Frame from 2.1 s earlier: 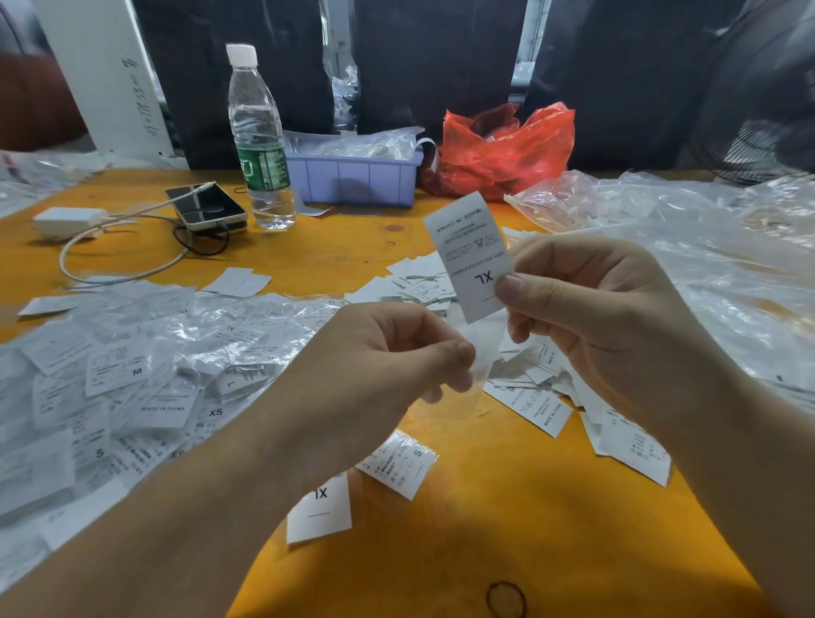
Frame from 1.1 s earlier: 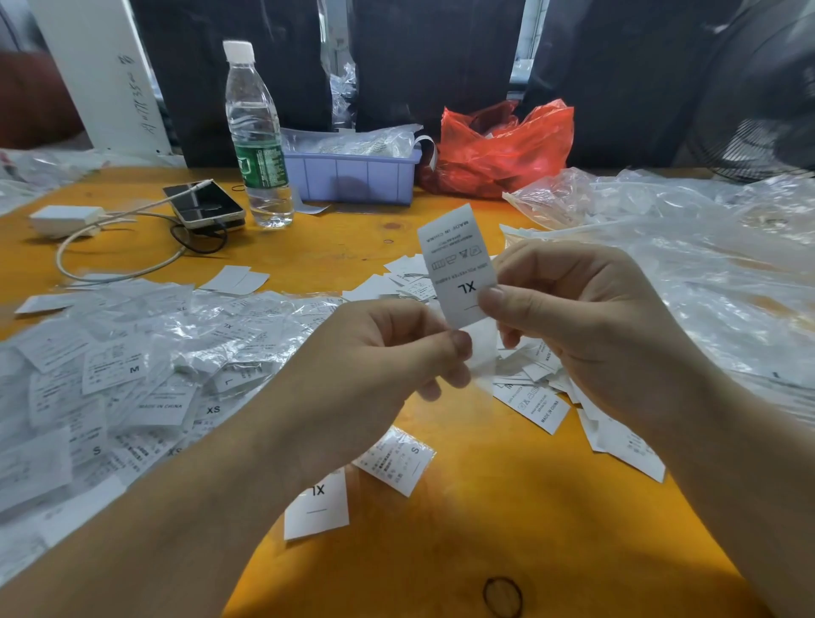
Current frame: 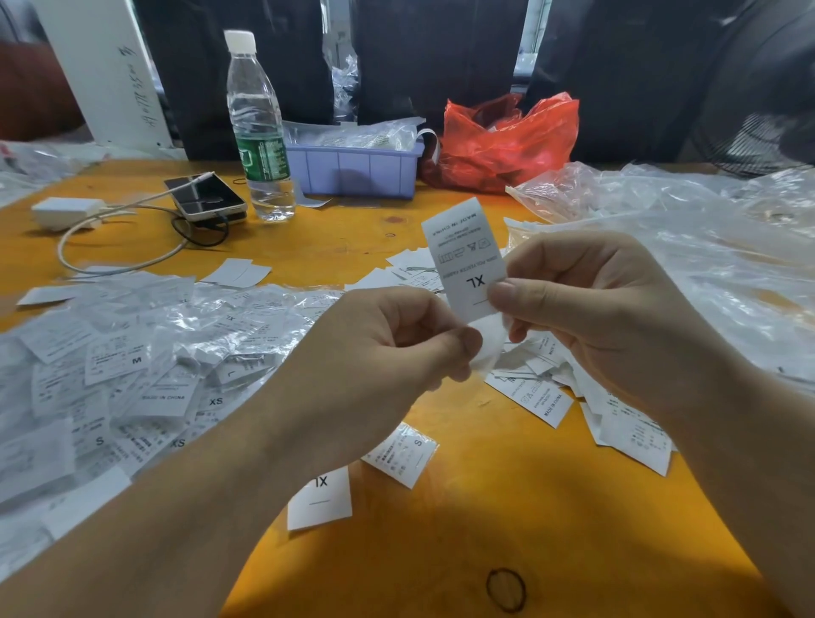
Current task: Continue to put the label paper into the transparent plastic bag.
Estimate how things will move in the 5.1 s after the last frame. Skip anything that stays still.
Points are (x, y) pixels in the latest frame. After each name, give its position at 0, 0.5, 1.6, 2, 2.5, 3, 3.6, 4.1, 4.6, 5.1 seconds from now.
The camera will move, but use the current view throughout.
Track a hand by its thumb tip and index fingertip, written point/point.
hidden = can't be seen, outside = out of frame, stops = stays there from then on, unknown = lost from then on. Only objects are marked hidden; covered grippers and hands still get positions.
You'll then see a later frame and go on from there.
white XL label: (467, 260) (470, 276) (505, 248) (485, 267) (474, 272) (502, 246) (492, 260) (496, 262) (488, 270) (484, 274)
left hand: (480, 336)/(478, 356) (482, 338)/(487, 345) (479, 332)/(468, 347) (475, 334)/(465, 348) (478, 336)/(476, 346) (490, 341)/(473, 345) (489, 350)/(473, 360) stops
right hand: (492, 290)/(487, 303) (498, 284)/(483, 301) (519, 252)/(509, 270) (497, 271)/(494, 288) (486, 283)/(479, 300) (515, 251)/(503, 273) (502, 263)/(507, 284) (510, 264)/(522, 270) (502, 271)/(504, 283) (493, 273)/(499, 289)

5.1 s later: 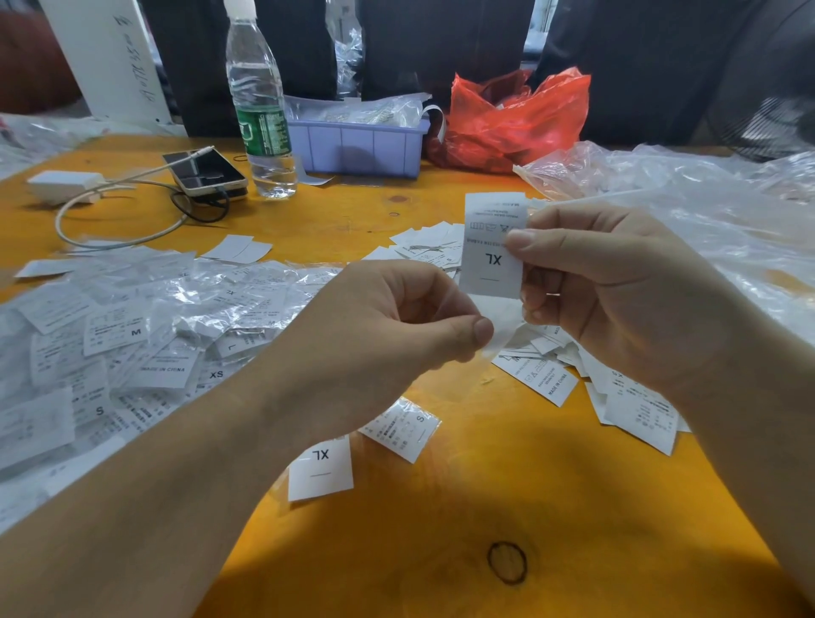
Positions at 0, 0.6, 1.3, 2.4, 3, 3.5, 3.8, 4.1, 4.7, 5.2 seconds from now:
white XL label: (493, 245) (480, 259) (513, 223) (521, 208) (509, 226) (518, 218) (512, 222) (511, 222) (523, 224) (515, 236)
small clear plastic sleeve: (489, 321) (483, 325) (482, 312) (442, 304) (440, 304) (442, 305) (460, 310) (464, 310) (470, 310) (472, 321)
left hand: (500, 328)/(486, 337) (488, 314)/(489, 328) (497, 322)/(473, 338) (496, 308)/(461, 319) (491, 308)/(462, 318) (492, 311)/(466, 319) (492, 325)/(474, 328) (490, 329)/(477, 327) (489, 322)/(472, 324) (477, 324)/(481, 331)
right hand: (502, 243)/(508, 260) (496, 261)/(503, 279) (515, 240)/(505, 248) (505, 249)/(501, 222) (488, 258)/(490, 240) (494, 246)/(500, 227) (490, 249)/(495, 228) (488, 248)/(493, 227) (513, 255)/(503, 228) (500, 270)/(493, 247)

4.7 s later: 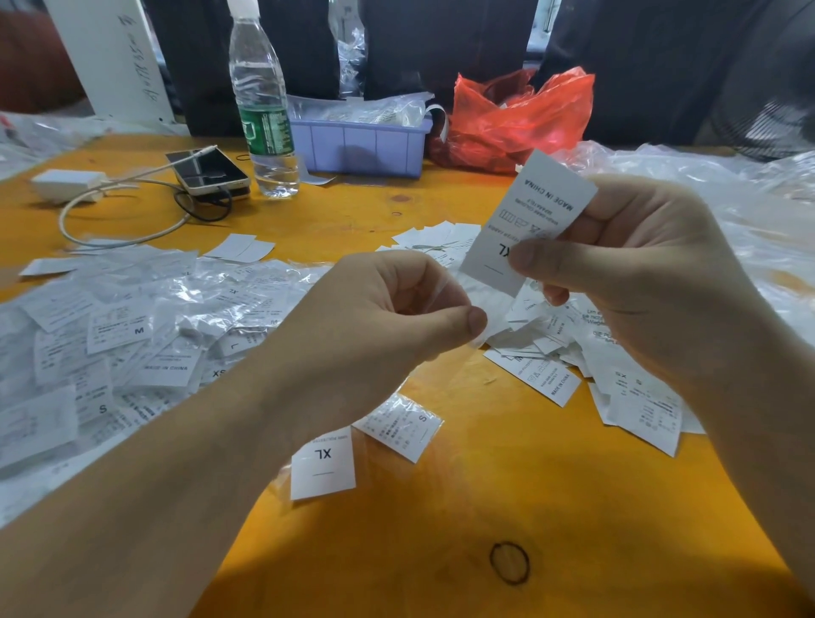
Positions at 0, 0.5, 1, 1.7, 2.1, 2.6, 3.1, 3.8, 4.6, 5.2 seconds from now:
white XL label: (527, 223) (519, 236) (533, 244) (529, 255) (531, 250) (507, 279) (486, 301) (449, 334) (428, 349) hidden
small clear plastic sleeve: (474, 310) (475, 321) (477, 329) (483, 340) (488, 345) (480, 352) (471, 341) (446, 338) (428, 349) hidden
left hand: (492, 322)/(476, 323) (481, 324)/(484, 331) (477, 335)/(491, 336) (490, 354)/(511, 345) (497, 356)/(510, 357) (497, 348)/(517, 353) (484, 334)/(509, 344) (484, 305)/(486, 321) (468, 279)/(478, 324) (374, 284)/(377, 277)
right hand: (517, 254)/(507, 227) (503, 269)/(497, 247) (520, 291)/(510, 248) (527, 288)/(506, 257) (529, 286)/(507, 247) (508, 311)/(485, 285) (510, 269)/(507, 287) (486, 279)/(476, 294) (469, 317)/(461, 301) (515, 266)/(510, 264)

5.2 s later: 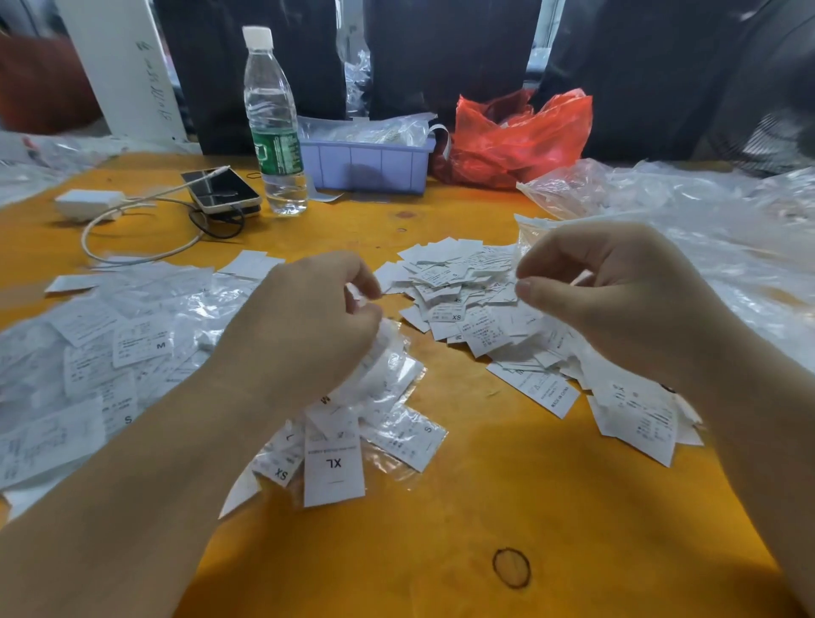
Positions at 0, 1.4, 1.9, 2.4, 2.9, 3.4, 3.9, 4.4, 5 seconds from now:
white S label: hidden hidden hidden (497, 343) (494, 316) (469, 301) (463, 312) (421, 300) (459, 315)
small clear plastic sleeve: hidden hidden hidden hidden hidden (512, 268) (491, 280) (477, 311) (481, 317)
large clear printed plastic bag: (741, 283) (736, 308) (742, 319) (750, 289) (723, 295) stops
left hand: (380, 301)/(384, 295) (553, 423)/(540, 366) (554, 413)/(542, 339) (486, 339)/(507, 310) (472, 337)/(500, 284) (491, 319)/(477, 256) (467, 319)/(473, 270) (419, 307)/(431, 306) (461, 310)/(463, 297)
right hand: (514, 285)/(510, 284) (624, 334)/(627, 337) (605, 323)/(622, 323) (662, 285)/(646, 267) (624, 252)/(589, 212) (520, 331)/(489, 255) (500, 271)/(493, 279) (483, 305)/(496, 308) (487, 315)/(493, 309)

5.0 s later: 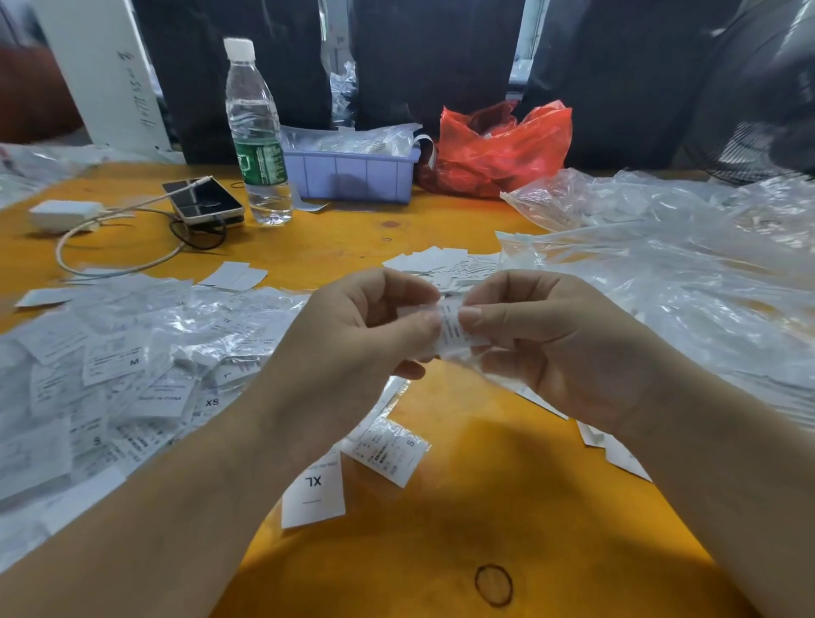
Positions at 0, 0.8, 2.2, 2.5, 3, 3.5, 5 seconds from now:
small clear plastic sleeve: (461, 329) (456, 299) (480, 284) (485, 272) (482, 274) (471, 287) (468, 294)
left hand: (442, 321)/(443, 308) (450, 334)/(429, 346) (442, 323)/(452, 331) (442, 318)/(452, 323) (445, 313)/(441, 326) (459, 327)/(454, 338) (460, 332)/(455, 345)
right hand: (466, 326)/(473, 320) (481, 329)/(469, 332) (486, 296)/(489, 257) (488, 283)/(482, 249) (484, 288)/(481, 257) (473, 303)/(471, 275) (463, 317)/(461, 283)

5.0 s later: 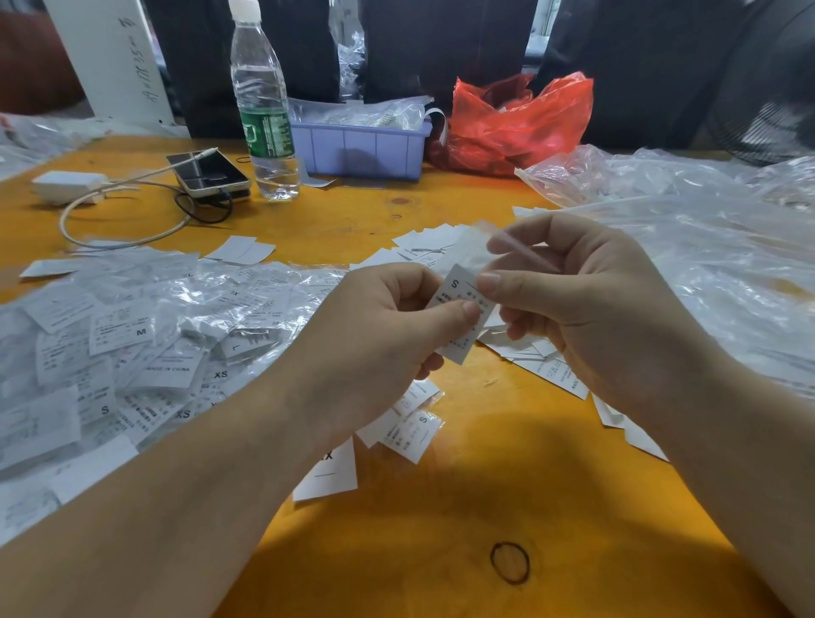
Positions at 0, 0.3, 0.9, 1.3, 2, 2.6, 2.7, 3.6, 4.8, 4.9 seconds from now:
white S label: (458, 312) (453, 305) (467, 272) (473, 274) (490, 278) (467, 300) (465, 310) hidden hidden hidden
small clear plastic sleeve: (489, 265) (480, 266) (477, 265) (477, 270) (487, 278) (460, 302) (459, 310) hidden hidden hidden
left hand: (479, 306)/(473, 319) (491, 303)/(460, 269) (439, 300)/(456, 277) (460, 298)/(459, 260) (474, 292)/(464, 268) (430, 310)/(432, 315) (419, 301)/(435, 308) (473, 388)/(461, 349) (476, 366)/(475, 348) (474, 364)/(478, 340)
right hand: (483, 289)/(480, 254) (469, 297)/(471, 265) (491, 281)/(493, 251) (485, 282)/(482, 248) (476, 313)/(451, 273) (466, 313)/(466, 298) (463, 321)/(464, 309) (448, 367)/(445, 361) (457, 370)/(461, 374) (451, 368)/(456, 373)

